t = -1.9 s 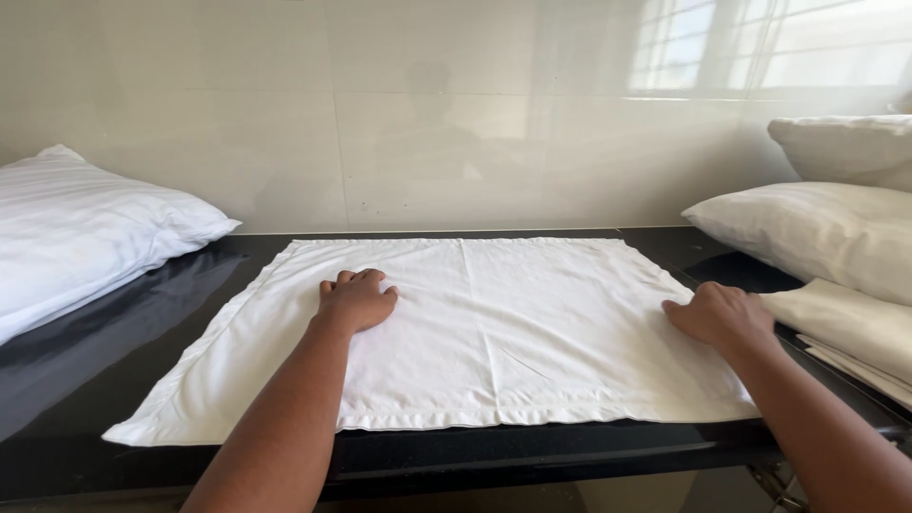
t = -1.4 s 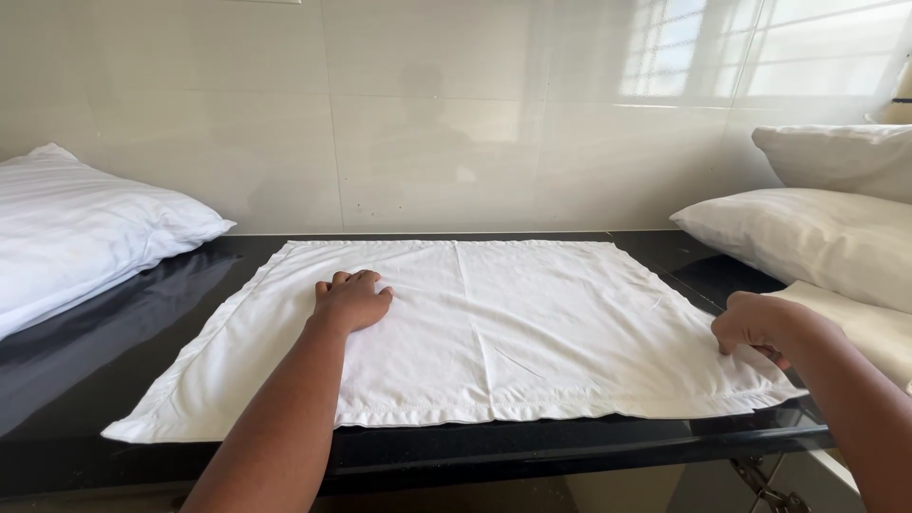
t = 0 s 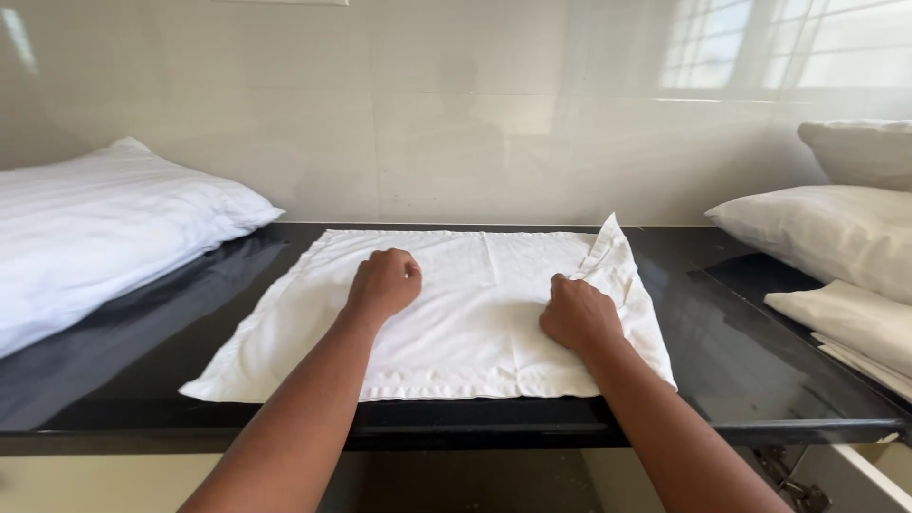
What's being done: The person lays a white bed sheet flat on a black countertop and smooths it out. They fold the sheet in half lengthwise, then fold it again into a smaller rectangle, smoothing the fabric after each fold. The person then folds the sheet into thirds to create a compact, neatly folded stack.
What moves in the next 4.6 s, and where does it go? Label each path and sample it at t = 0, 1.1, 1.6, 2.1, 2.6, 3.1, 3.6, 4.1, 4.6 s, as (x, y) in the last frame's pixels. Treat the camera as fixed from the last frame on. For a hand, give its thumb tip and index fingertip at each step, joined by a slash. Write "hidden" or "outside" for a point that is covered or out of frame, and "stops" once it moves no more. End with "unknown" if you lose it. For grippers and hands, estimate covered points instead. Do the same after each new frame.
white cloth sheet (pillowcase): (470, 311) (461, 309) (484, 315) (496, 317) (494, 321) stops
left hand: (408, 274)/(409, 279) (248, 343)/(202, 339) (372, 268)/(358, 262) (461, 294)/(461, 286) (470, 278)/(466, 280) (477, 291)/(476, 291) (486, 285)/(487, 279) (486, 282)/(486, 257) (492, 287)/(484, 251)
right hand: (556, 306)/(559, 302) (557, 311)/(563, 311) (564, 309)/(558, 303) (561, 306)/(552, 299) (515, 270)/(517, 275) (504, 285)/(501, 277) (494, 274)/(491, 255) (496, 279)/(488, 257) (504, 288)/(491, 256)

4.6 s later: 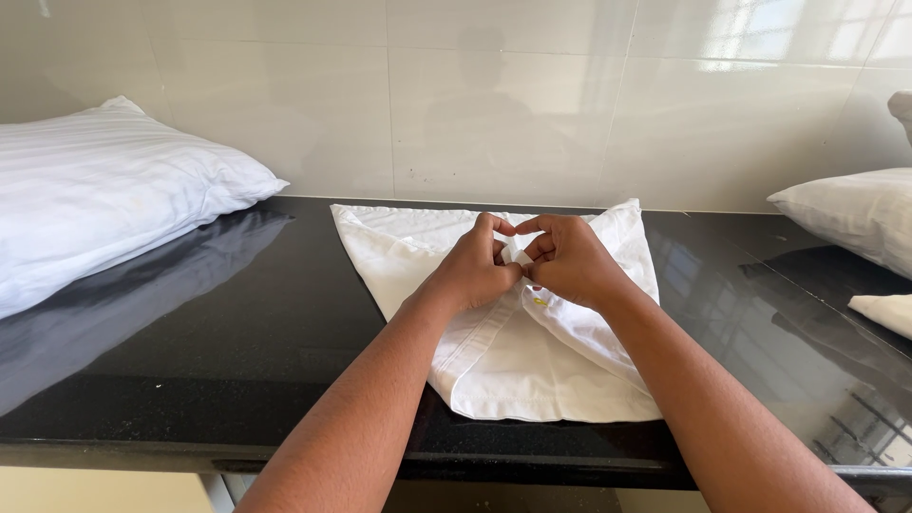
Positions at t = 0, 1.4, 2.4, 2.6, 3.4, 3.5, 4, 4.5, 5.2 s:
left hand: (518, 271)/(508, 232) (512, 252)/(506, 221) (517, 246)/(496, 206) (509, 251)/(492, 206) (520, 247)/(506, 229) (518, 246)/(507, 228) (508, 258)/(507, 225) (503, 259)/(509, 227) (510, 262)/(517, 233)
right hand: (531, 273)/(517, 236) (534, 246)/(542, 231) (522, 245)/(519, 235) (539, 250)/(517, 234) (518, 263)/(511, 235) (517, 261)/(512, 233) (511, 263)/(496, 234) (510, 269)/(490, 238) (509, 269)/(492, 257)

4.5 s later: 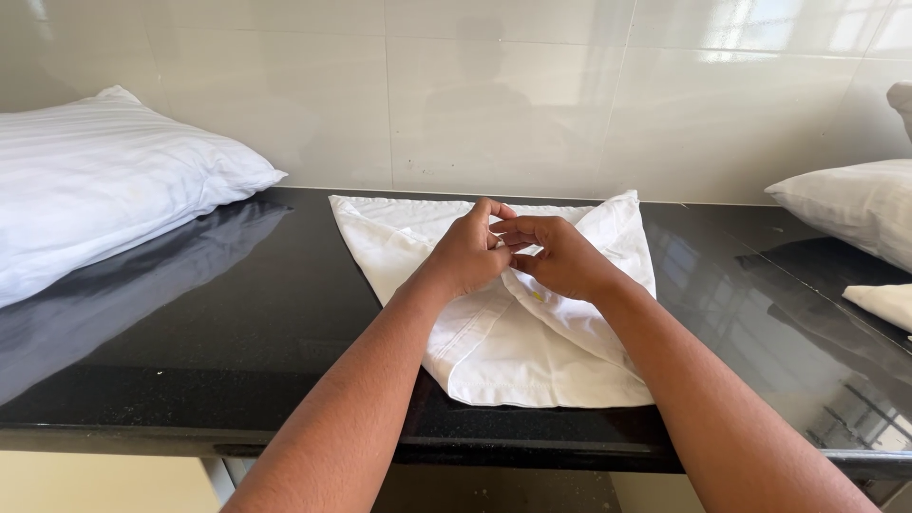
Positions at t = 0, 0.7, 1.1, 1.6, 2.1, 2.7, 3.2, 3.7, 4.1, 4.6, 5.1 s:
left hand: (502, 251)/(508, 219) (509, 254)/(516, 225) (510, 254)/(515, 218) (504, 247)/(487, 256) (510, 237)/(490, 248) (500, 231)/(484, 240) (507, 229)/(494, 238) (515, 234)/(508, 242) (517, 226)/(510, 236) (524, 231)/(515, 243) (518, 212)/(510, 229)
right hand: (508, 262)/(489, 231) (508, 261)/(491, 249) (509, 263)/(498, 253) (505, 255)/(514, 257) (504, 260)/(517, 260) (517, 253)/(517, 250) (521, 252)/(505, 230) (514, 256)/(495, 236) (517, 251)/(514, 253) (524, 259)/(509, 258) (529, 262)/(517, 256)

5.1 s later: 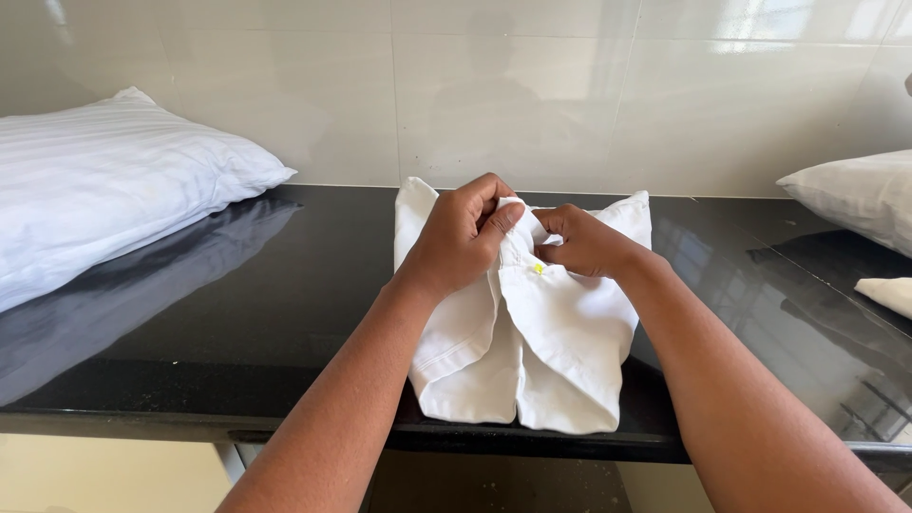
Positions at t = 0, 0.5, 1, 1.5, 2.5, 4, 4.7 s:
white cloth sheet (pillowcase): (523, 306) (522, 309) (522, 309) (518, 307) (461, 289) (440, 286) (433, 285)
left hand: (521, 205)/(513, 222) (512, 196)/(508, 208) (507, 186)/(506, 200) (496, 179)/(495, 193) (396, 151)/(397, 161) (341, 181)/(343, 192) (331, 179)/(336, 183)
right hand: (533, 256)/(522, 250) (531, 261)/(522, 260) (531, 246)/(518, 241) (530, 236)/(532, 229) (517, 240)/(520, 251) (572, 264)/(547, 248) (575, 253)/(548, 237)

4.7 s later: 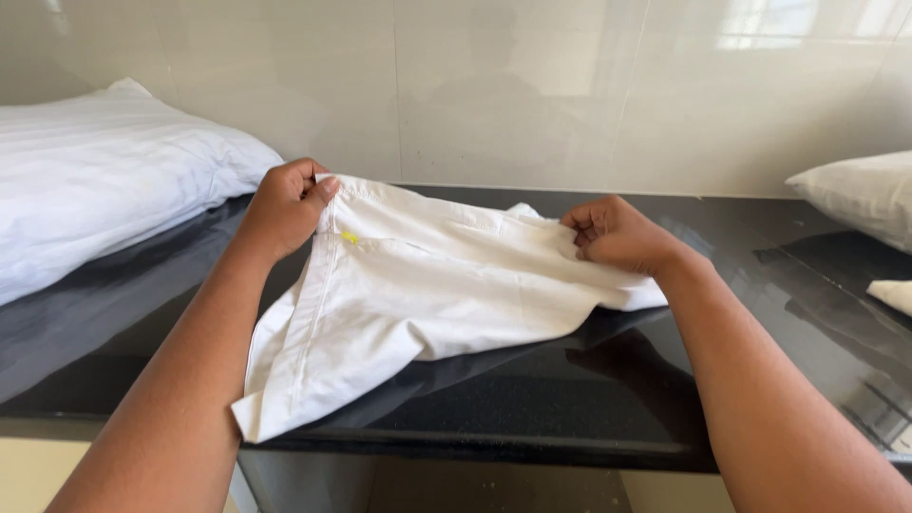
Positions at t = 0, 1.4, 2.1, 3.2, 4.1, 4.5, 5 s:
right hand: (582, 255)/(555, 238) (587, 250)/(577, 239) (576, 239)/(596, 239) (603, 246)/(592, 233) (610, 254)/(604, 248) (593, 247)/(593, 239) (597, 250)/(595, 245)

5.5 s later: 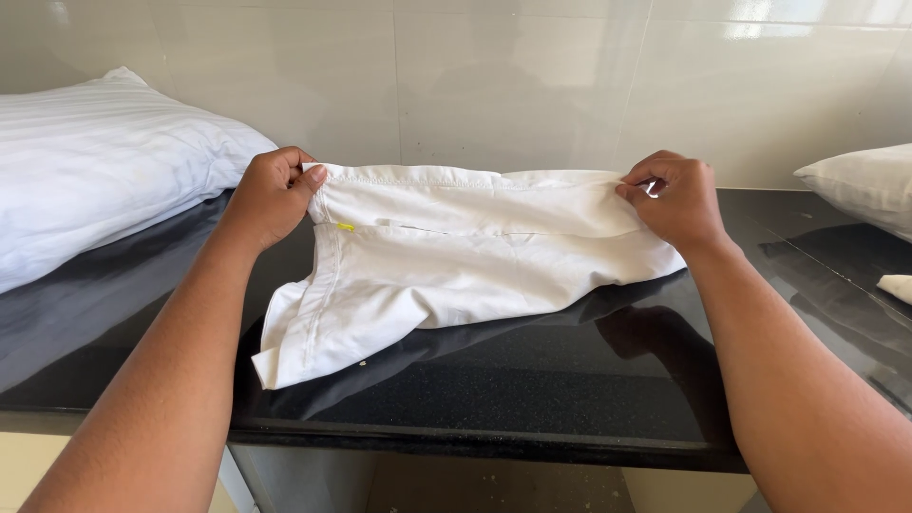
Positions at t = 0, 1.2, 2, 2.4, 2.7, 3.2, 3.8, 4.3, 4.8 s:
white cloth sheet (pillowcase): (459, 254) (445, 255) (446, 256) (447, 259) (447, 256) (448, 257) (451, 253) (438, 245) (435, 245)
left hand: (326, 171)/(325, 180) (305, 163)/(300, 170) (309, 166)/(303, 173) (306, 169)/(302, 175) (307, 168)/(301, 175) (308, 169)/(301, 178) (304, 170)/(299, 176) (281, 172)/(272, 187) (277, 171)/(268, 186)
right hand: (621, 190)/(624, 185) (602, 224)/(618, 221) (631, 220)/(620, 211) (611, 243)/(609, 234) (614, 223)/(616, 220) (624, 240)/(628, 229) (638, 185)/(650, 188) (625, 197)/(639, 206) (617, 224)/(640, 226)

